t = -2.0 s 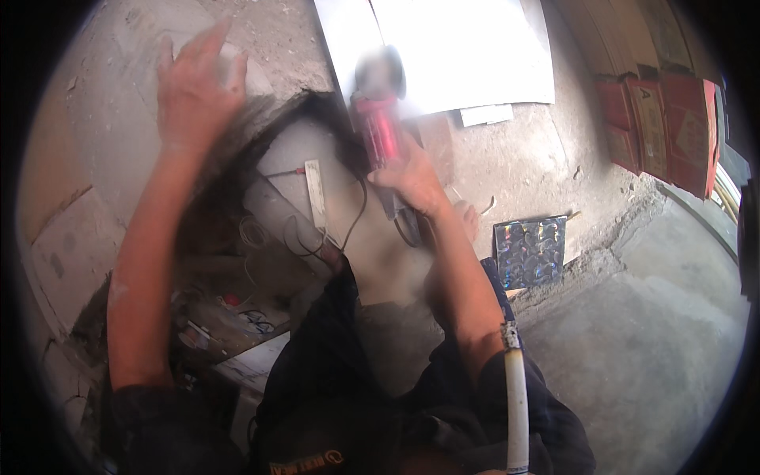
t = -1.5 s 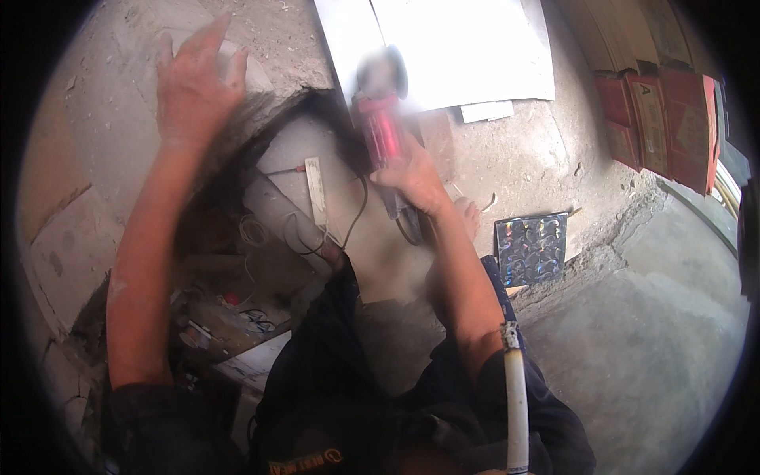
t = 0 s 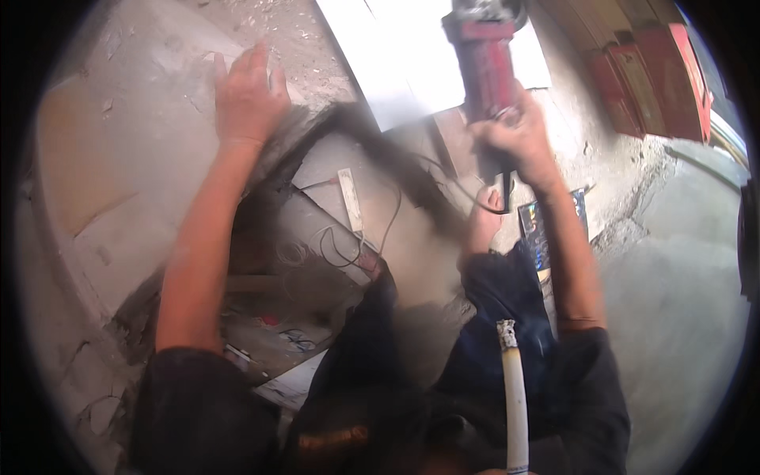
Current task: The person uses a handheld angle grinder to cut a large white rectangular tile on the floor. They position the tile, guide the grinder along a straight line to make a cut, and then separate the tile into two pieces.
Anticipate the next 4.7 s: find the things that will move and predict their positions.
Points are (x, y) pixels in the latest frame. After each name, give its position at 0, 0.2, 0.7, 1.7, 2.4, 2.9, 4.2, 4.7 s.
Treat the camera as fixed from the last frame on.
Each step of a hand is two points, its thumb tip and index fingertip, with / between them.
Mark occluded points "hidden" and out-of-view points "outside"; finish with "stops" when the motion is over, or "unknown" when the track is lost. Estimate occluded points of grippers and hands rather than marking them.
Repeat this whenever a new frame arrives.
red angle grinder: (488, 74) (579, 103) (582, 184) (571, 180) (572, 182) (570, 173) (547, 138) (551, 115)
large white marble-look tile: (416, 47) (416, 47) (431, 53) (471, 82) (441, 84) (456, 84) (419, 146) (415, 133)
left hand: (274, 69)/(264, 38) (288, 75)/(280, 40) (347, 92)/(347, 90) (398, 177)/(373, 158) (330, 43)/(317, 58) (335, 44)/(323, 67) (299, 191)/(310, 191) (303, 190)/(312, 186)
right hand: (474, 128)/(478, 89) (563, 151)/(549, 115) (566, 208)/(557, 182) (560, 200)/(553, 179) (562, 200)/(554, 181) (555, 193)/(551, 173) (535, 159)/(537, 132) (535, 141)/(537, 117)

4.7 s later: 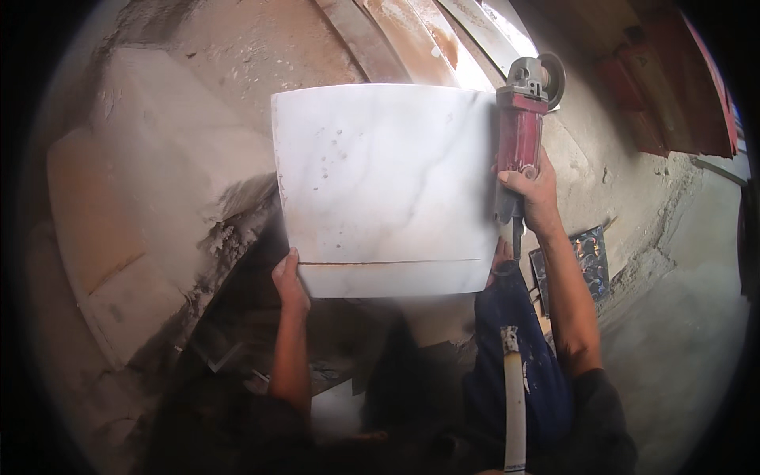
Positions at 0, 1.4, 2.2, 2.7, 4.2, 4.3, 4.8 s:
red angle grinder: (520, 138) (570, 139) (381, 57) (407, 45) (389, 62) (391, 59) (393, 39)
large white marble-look tile: (385, 190) (387, 120) stops
left hand: (293, 252)/(305, 249) (315, 196)/(310, 201) (376, 107)/(344, 90) unknown
right hand: (504, 173)/(508, 146) (551, 174)/(559, 142) (381, 87)/(399, 66) (407, 72)/(418, 56) (395, 89)/(407, 69) (396, 87)/(408, 70) (400, 69)/(410, 59)

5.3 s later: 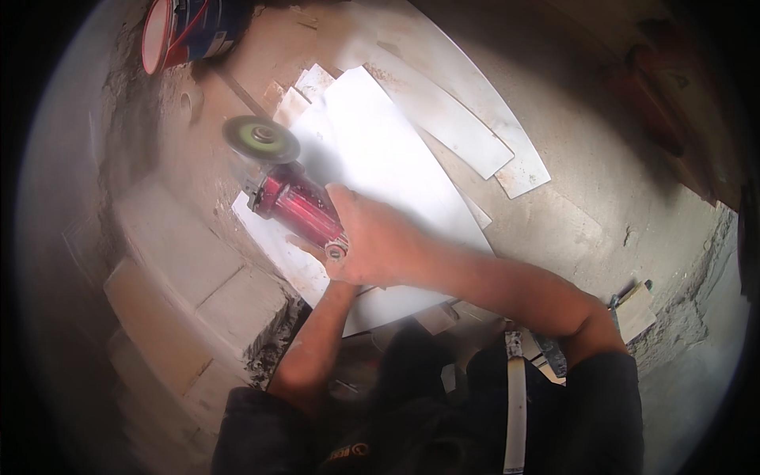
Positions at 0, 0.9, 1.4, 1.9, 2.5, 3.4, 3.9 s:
red angle grinder: (300, 208) (331, 250) (413, 335) (542, 360) (530, 340) (322, 134) (323, 127)
left hand: (357, 213)/(318, 199) (365, 197)/(321, 179) (348, 203)/(317, 184) (339, 199)/(311, 181) (326, 202)/(297, 194) (332, 210)/(301, 201) unknown
right hand: (337, 255)/(344, 206) (348, 301)/(352, 237) (407, 374)/(424, 321) (500, 389)/(538, 351) (489, 378)/(524, 337) (334, 188)/(355, 140) (334, 183)/(357, 138)

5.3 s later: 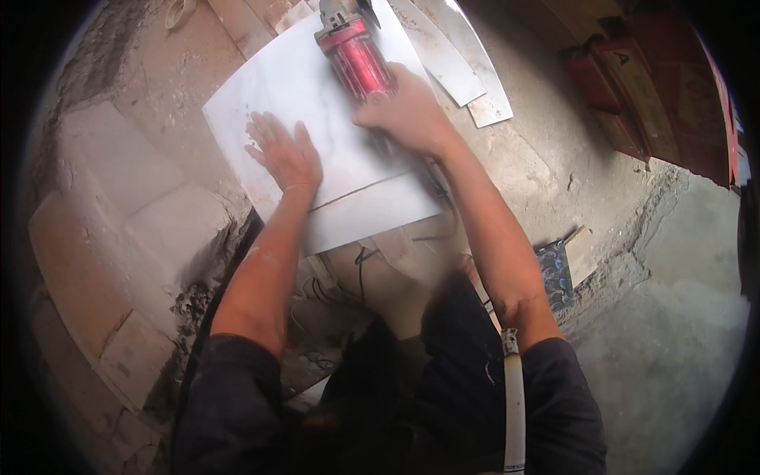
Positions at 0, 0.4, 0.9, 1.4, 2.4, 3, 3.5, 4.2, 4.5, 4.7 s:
red angle grinder: (360, 63) (367, 80) (380, 101) (391, 124) (415, 178) (426, 198) (430, 206) (399, 137) (371, 82) (354, 57)
right hand: (361, 116)/(378, 80) (370, 139)/(388, 96) (384, 160)/(398, 115) (393, 184)/(409, 137) (414, 232)/(428, 179) (424, 251)/(439, 198) (427, 260)/(443, 207) (400, 198)/(415, 141) (372, 141)/(387, 96) (357, 114)/(372, 79)

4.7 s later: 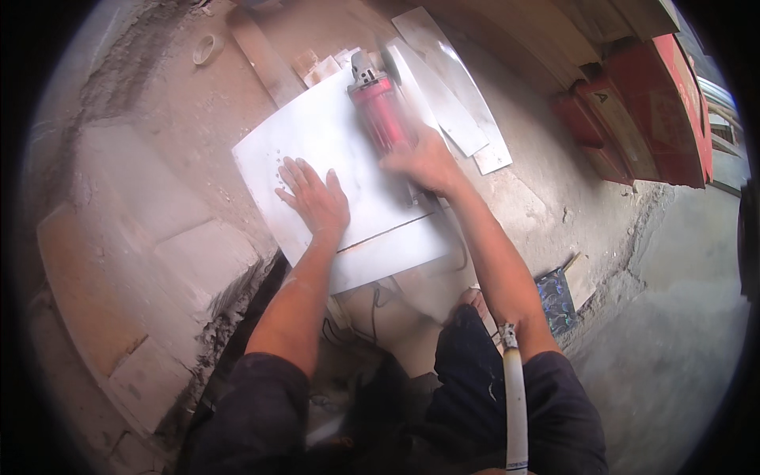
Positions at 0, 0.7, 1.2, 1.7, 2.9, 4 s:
red angle grinder: (381, 114) (367, 89) (369, 87) (371, 92) (383, 111) (393, 131)
right hand: (386, 165)/(395, 133) (371, 131)/(380, 117) (369, 126)/(383, 122) (375, 134)/(387, 129) (386, 157)/(400, 143) (395, 182)/(404, 149)

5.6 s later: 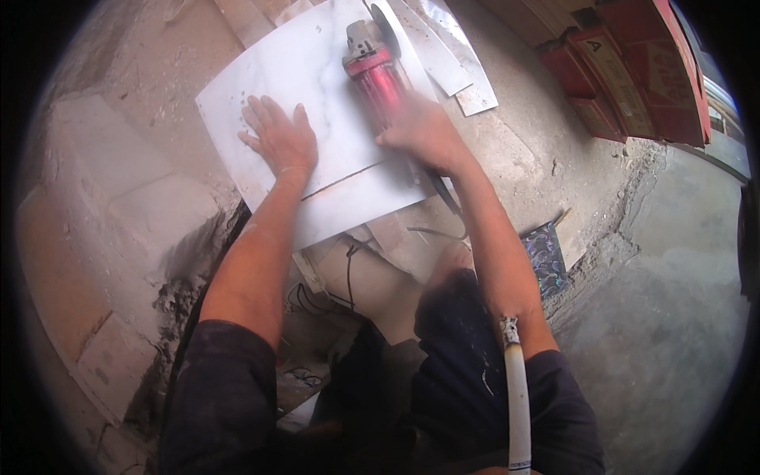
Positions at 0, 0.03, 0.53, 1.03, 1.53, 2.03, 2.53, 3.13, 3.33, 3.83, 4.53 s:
red angle grinder: (381, 88) (381, 89) (385, 100) (389, 104) (394, 113) (399, 123) (403, 132) (409, 143) (410, 148) (413, 159) (416, 174)
right hand: (383, 143)/(394, 104) (383, 144)/(395, 104) (388, 154)/(399, 112) (392, 161)/(401, 120) (396, 169)/(406, 126) (402, 179)/(410, 135) (406, 188)/(415, 141) (411, 200)/(419, 152) (412, 204)/(420, 156) (413, 215)/(423, 165) (416, 230)/(426, 179)

